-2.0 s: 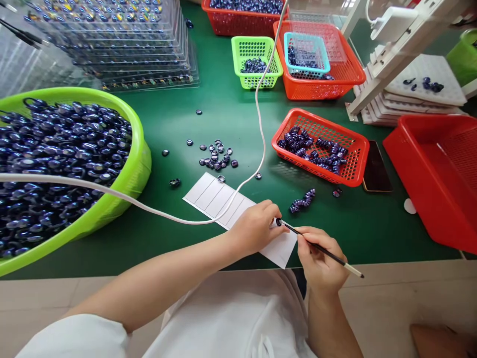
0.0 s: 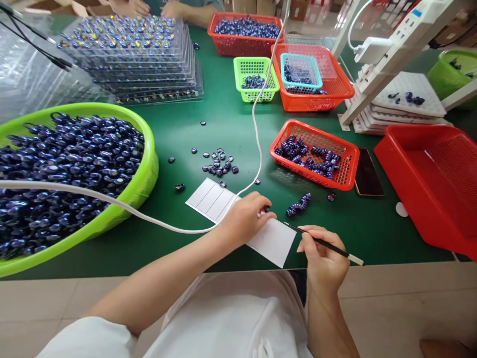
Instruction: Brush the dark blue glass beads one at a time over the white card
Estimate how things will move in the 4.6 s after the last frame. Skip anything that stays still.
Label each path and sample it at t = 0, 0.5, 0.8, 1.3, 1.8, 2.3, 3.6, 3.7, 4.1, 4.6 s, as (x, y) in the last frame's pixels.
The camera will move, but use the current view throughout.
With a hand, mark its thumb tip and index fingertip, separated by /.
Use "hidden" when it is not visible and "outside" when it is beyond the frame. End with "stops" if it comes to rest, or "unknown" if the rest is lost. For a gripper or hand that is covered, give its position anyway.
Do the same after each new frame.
black tweezer-like brush tool with pale end: (325, 244) (342, 244) (340, 244) (336, 242) (297, 235) (295, 232) (328, 236) (328, 236) (328, 237) (326, 240)
dark blue glass bead: hidden hidden hidden hidden hidden (248, 245) (271, 218) (272, 220) hidden hidden
left hand: (270, 212)/(268, 208) (294, 225)/(293, 214) (286, 213)/(292, 210) (276, 218)/(284, 214) (240, 245)/(254, 247) (239, 254)/(259, 246) (276, 224)/(275, 220) (278, 226)/(275, 224) (280, 226)/(279, 221) (275, 222)/(279, 220)
right hand: (305, 235)/(309, 235) (325, 232)/(333, 235) (323, 233)/(331, 235) (321, 232)/(327, 233) (280, 236)/(281, 236) (277, 233)/(281, 234) (314, 229)/(320, 230) (313, 230)/(319, 231) (311, 230)/(318, 232) (309, 232)/(316, 233)

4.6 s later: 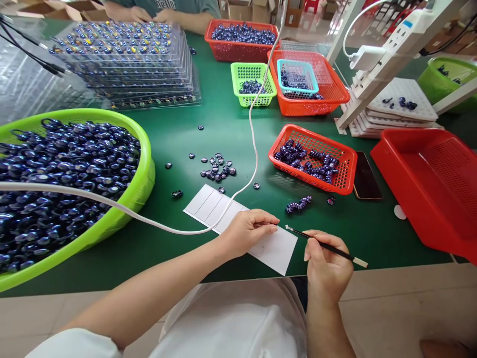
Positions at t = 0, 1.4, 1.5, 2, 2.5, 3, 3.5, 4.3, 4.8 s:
black tweezer-like brush tool with pale end: (328, 247) (316, 254) (316, 254) (316, 262) (313, 253) (318, 254) (324, 253) (326, 253) (318, 244)
dark blue glass bead: hidden (275, 229) (274, 228) (273, 227) (275, 229) (270, 224) (278, 224) (291, 223) (291, 223)
left hand: (276, 229)/(280, 226) (280, 236)/(283, 226) (280, 236)/(283, 226) (279, 234)/(282, 225) (279, 236)/(283, 227) (273, 226)/(278, 221) (285, 219)/(287, 205) (282, 211)/(289, 213) (251, 232)/(262, 231)
right hand: (310, 238)/(318, 239) (295, 245)/(299, 242) (295, 245)/(299, 243) (293, 248)/(295, 247) (292, 245)/(295, 243) (299, 244)/(303, 242) (305, 244)/(309, 242) (308, 243)/(312, 242) (298, 238)/(299, 237)

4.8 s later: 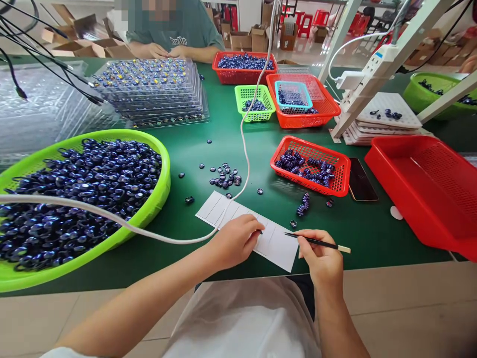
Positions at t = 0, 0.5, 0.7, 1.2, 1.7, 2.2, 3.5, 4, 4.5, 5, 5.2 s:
black tweezer-like brush tool with pale end: (318, 242) (300, 239) (299, 238) (303, 240) (298, 240) (302, 242) (324, 242) (324, 245) (319, 247) stops
dark blue glass bead: (260, 232) hidden hidden hidden hidden hidden (279, 229) (278, 231) stops
left hand: (256, 232)/(266, 232) (255, 258)/(270, 254) (256, 258)/(270, 254) (254, 257)/(270, 255) (252, 256)/(270, 256) (253, 257)/(270, 255) (278, 230)/(288, 233) (282, 236)/(289, 232) (281, 236)/(289, 232) stops
right hand: (299, 237)/(301, 236) (283, 240)/(287, 242) (283, 239)/(286, 241) (287, 240)/(291, 243) (283, 241)/(285, 243) (287, 242)/(290, 243) (309, 237)/(318, 238) (305, 240)/(311, 241) (299, 242)/(303, 242) stops

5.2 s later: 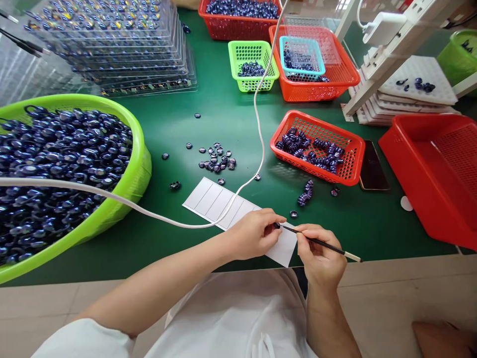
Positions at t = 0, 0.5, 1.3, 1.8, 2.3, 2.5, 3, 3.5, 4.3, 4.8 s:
black tweezer-like brush tool with pale end: (321, 243) (320, 243) (319, 252) (320, 248) (319, 245) (318, 245) (328, 247) (348, 247) (321, 238) (296, 236)
dark blue glass bead: (277, 226) (277, 226) (277, 223) (277, 223) (277, 224) (277, 224) (263, 208) hidden hidden hidden
left hand: (277, 231)/(289, 225) (277, 231)/(289, 225) (282, 230)/(281, 224) (282, 230)/(283, 224) (280, 231)/(284, 226) (279, 230)/(284, 225) (266, 211)/(273, 201) (291, 218)/(298, 207) (256, 235)/(266, 232) (243, 262)/(262, 252)
right hand: (299, 235)/(303, 235) (298, 234)/(303, 236) (296, 241)/(298, 241) (297, 238)/(299, 237) (297, 237)/(300, 237) (296, 237)/(298, 236) (302, 237)/(307, 236) (331, 234)/(339, 236) (300, 233)/(303, 231) (279, 238)/(281, 239)

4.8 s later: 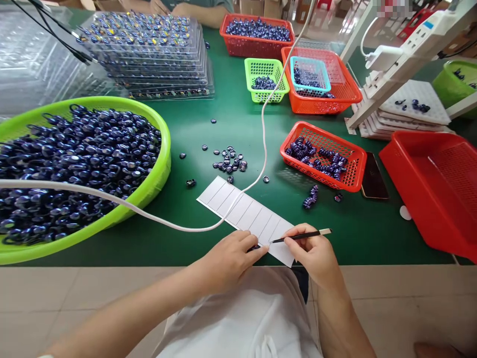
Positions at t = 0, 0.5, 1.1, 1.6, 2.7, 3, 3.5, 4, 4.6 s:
black tweezer-like brush tool with pale end: (302, 236) (308, 237) (339, 233) (332, 239) (328, 241) (321, 245) (324, 248) (322, 243) (327, 243)
dark blue glass bead: (255, 248) (254, 247) (272, 232) (287, 220) stops
left hand: (251, 258)/(268, 250) (251, 256)/(269, 251) (293, 224)/(294, 223) (289, 227)/(291, 209) (287, 227)/(292, 209) stops
right hand: (286, 237)/(287, 238) (291, 237)/(293, 239) (325, 227)/(331, 229) (313, 231)/(317, 232) (305, 232)/(309, 232) (301, 237)/(302, 235) (303, 238)/(305, 235) (302, 235)/(304, 234) (305, 234)/(307, 234)

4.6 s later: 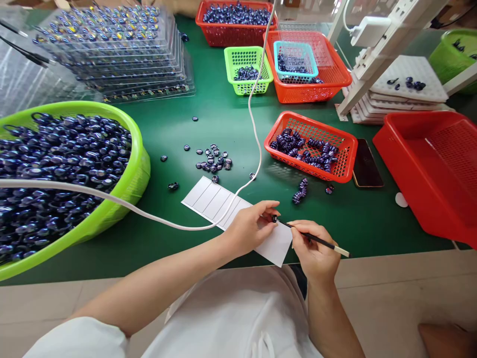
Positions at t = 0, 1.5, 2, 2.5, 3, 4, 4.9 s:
black tweezer-like brush tool with pale end: (315, 239) (331, 239) (351, 249) (346, 245) (340, 238) (308, 219) (313, 222)
chain-like cluster of dark blue beads: (301, 192) (301, 192) (304, 189) (305, 201) stops
dark blue glass bead: hidden hidden hidden hidden (273, 208) (257, 223) hidden
left hand: (273, 223)/(280, 206) (225, 187)/(228, 170) (300, 203)/(298, 196) (290, 201)/(299, 197) (272, 210)/(281, 206) (251, 231)/(270, 226) (252, 225)/(270, 221)
right hand: (293, 230)/(295, 231) (311, 230)/(316, 229) (334, 234)/(340, 237) (330, 231)/(336, 233) (325, 228)/(328, 229) (286, 218)/(289, 217) (295, 219)/(299, 220)

